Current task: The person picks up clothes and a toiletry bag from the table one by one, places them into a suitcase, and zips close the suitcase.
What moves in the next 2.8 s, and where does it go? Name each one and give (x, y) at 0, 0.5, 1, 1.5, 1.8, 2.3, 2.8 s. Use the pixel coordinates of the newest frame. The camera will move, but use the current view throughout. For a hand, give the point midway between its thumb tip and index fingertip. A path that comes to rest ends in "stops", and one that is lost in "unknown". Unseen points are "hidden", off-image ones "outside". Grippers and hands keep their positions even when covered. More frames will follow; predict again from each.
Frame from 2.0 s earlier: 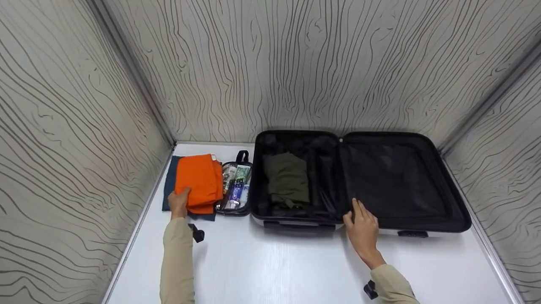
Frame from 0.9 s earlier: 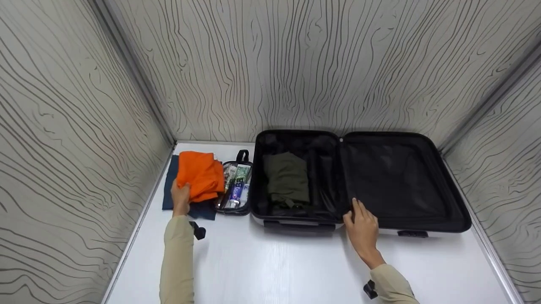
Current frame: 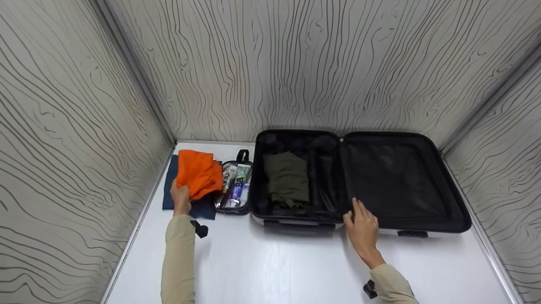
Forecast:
folded orange garment: (200, 174) (200, 172) (202, 171) (204, 167) (206, 166) (209, 163) (212, 160)
left hand: (190, 189) (192, 186) (194, 183) (197, 178) (198, 175) (202, 171) (206, 166)

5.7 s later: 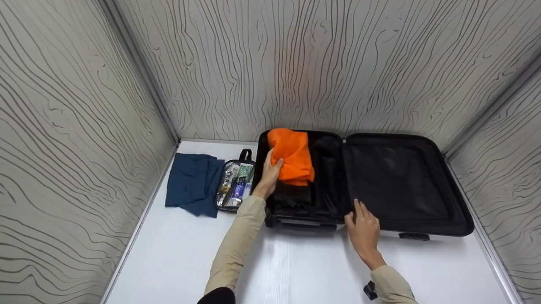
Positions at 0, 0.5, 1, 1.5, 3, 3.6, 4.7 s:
folded orange garment: (291, 156) (284, 173) (293, 168) (289, 172) stops
left hand: (286, 160) (279, 181) (289, 172) (283, 172) (295, 182) (299, 189) (285, 180)

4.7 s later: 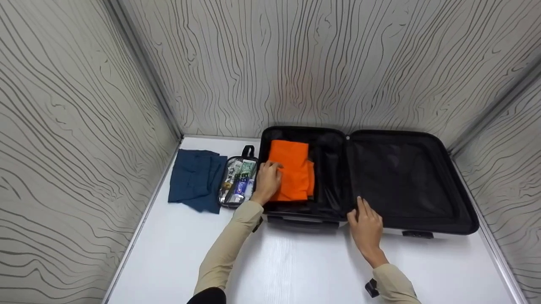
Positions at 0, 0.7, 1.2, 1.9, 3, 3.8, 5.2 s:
left hand: (288, 176) (279, 172) (269, 172) (258, 175) (232, 182) (203, 194) (188, 204)

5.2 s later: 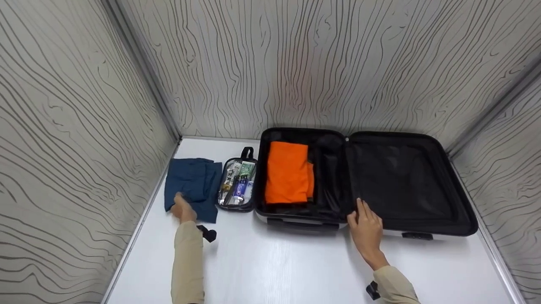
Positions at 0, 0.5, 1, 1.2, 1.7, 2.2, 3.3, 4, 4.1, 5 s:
folded dark blue garment: (193, 187) (193, 188) (193, 188) (193, 188) (193, 188) (193, 188) (194, 185) (195, 178) (196, 176) (197, 163)
left hand: (186, 206) (184, 201) (185, 204) (185, 204) (186, 200) (184, 202) (185, 199) (190, 190) (190, 189) (193, 174)

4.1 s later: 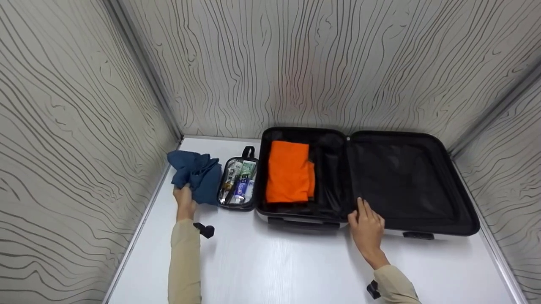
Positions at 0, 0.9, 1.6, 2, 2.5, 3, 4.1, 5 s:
folded dark blue garment: (197, 175) (198, 162) (212, 149) (222, 145) (235, 140) (260, 132) (279, 173) (284, 175)
left hand: (192, 188) (194, 173) (207, 159) (219, 154) (232, 149) (255, 141) (272, 184) (274, 179)

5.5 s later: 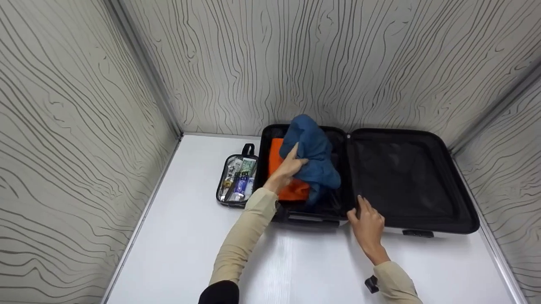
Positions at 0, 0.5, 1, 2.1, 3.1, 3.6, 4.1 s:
folded dark blue garment: (311, 156) (298, 173) (294, 174) stops
left hand: (309, 157) (289, 173) (291, 176) (308, 189) (295, 178) (290, 177) (285, 176)

